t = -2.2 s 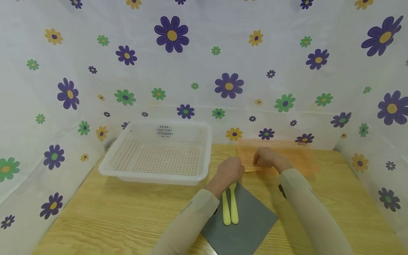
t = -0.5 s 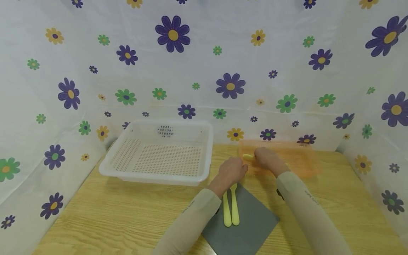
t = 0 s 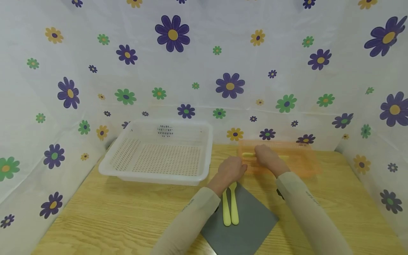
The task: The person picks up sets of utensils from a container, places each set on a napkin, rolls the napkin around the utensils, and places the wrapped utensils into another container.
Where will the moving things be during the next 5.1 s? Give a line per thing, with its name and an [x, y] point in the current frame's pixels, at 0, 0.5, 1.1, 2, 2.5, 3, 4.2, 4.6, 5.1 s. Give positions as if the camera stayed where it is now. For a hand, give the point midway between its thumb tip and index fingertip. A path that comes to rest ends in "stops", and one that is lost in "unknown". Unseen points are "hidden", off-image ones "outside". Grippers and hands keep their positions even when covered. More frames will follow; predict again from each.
yellow plastic knife: [261, 155] [266, 151] [254, 153] [251, 157] [243, 170] [243, 179] [243, 194] [243, 195] [242, 198]
left hand: [233, 166] [230, 167] [223, 167] [224, 177] [223, 183] [219, 186] [214, 192] stops
right hand: [247, 155] [249, 151] [246, 150] [238, 159] [233, 171] [232, 182] [231, 193] [231, 193] [233, 196]

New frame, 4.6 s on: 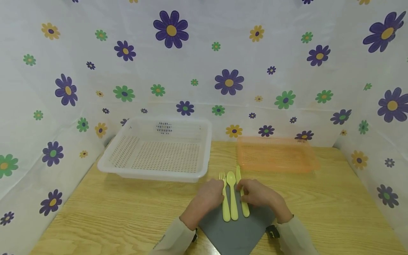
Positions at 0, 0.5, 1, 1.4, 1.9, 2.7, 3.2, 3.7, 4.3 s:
left hand: [213, 190] [213, 191] [213, 191] [213, 191] [211, 196] [209, 214] [208, 223] [208, 225] [209, 217]
right hand: [230, 189] [232, 192] [232, 196] [232, 197] [234, 200] [245, 222] [247, 230] [242, 226] [245, 228]

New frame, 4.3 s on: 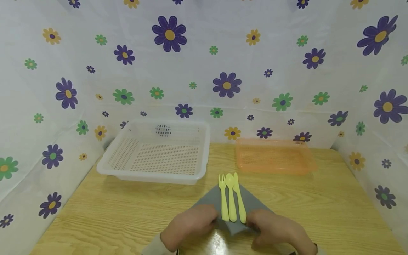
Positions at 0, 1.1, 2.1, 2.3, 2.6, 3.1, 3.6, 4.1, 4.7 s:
left hand: [208, 218] [204, 213] [208, 210] [209, 211] [209, 211] [208, 211] [217, 205] [220, 199] [220, 203]
right hand: [243, 229] [244, 216] [242, 211] [241, 210] [241, 210] [240, 209] [240, 211] [239, 211] [236, 210]

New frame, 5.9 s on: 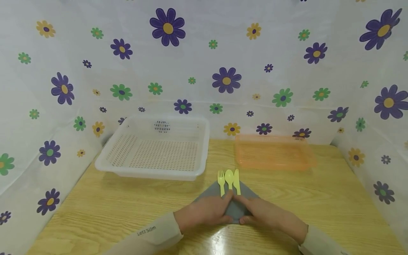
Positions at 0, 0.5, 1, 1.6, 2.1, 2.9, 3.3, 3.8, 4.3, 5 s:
left hand: [225, 202] [222, 203] [217, 202] [216, 201] [216, 202] [216, 202] [216, 202] [216, 202] [216, 202] [225, 199]
right hand: [227, 202] [226, 203] [231, 206] [233, 206] [237, 205] [237, 207] [236, 206] [235, 205] [236, 204] [251, 200]

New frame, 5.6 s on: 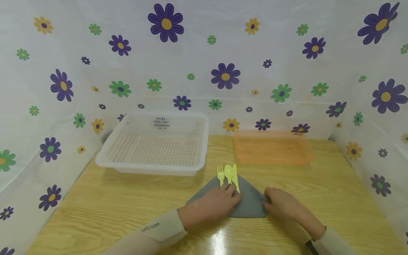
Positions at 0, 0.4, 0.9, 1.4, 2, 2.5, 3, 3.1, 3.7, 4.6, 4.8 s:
gray napkin: [237, 203] [237, 204] [235, 205] [231, 204] stops
left hand: [229, 197] [230, 197] [229, 197] [226, 194] [219, 199] [219, 201] [218, 201] [218, 201] [217, 203] [221, 200] [220, 201]
right hand: [255, 198] [248, 196] [239, 194] [229, 201] [232, 199] [232, 196] [232, 197] [231, 197] [229, 199] stops

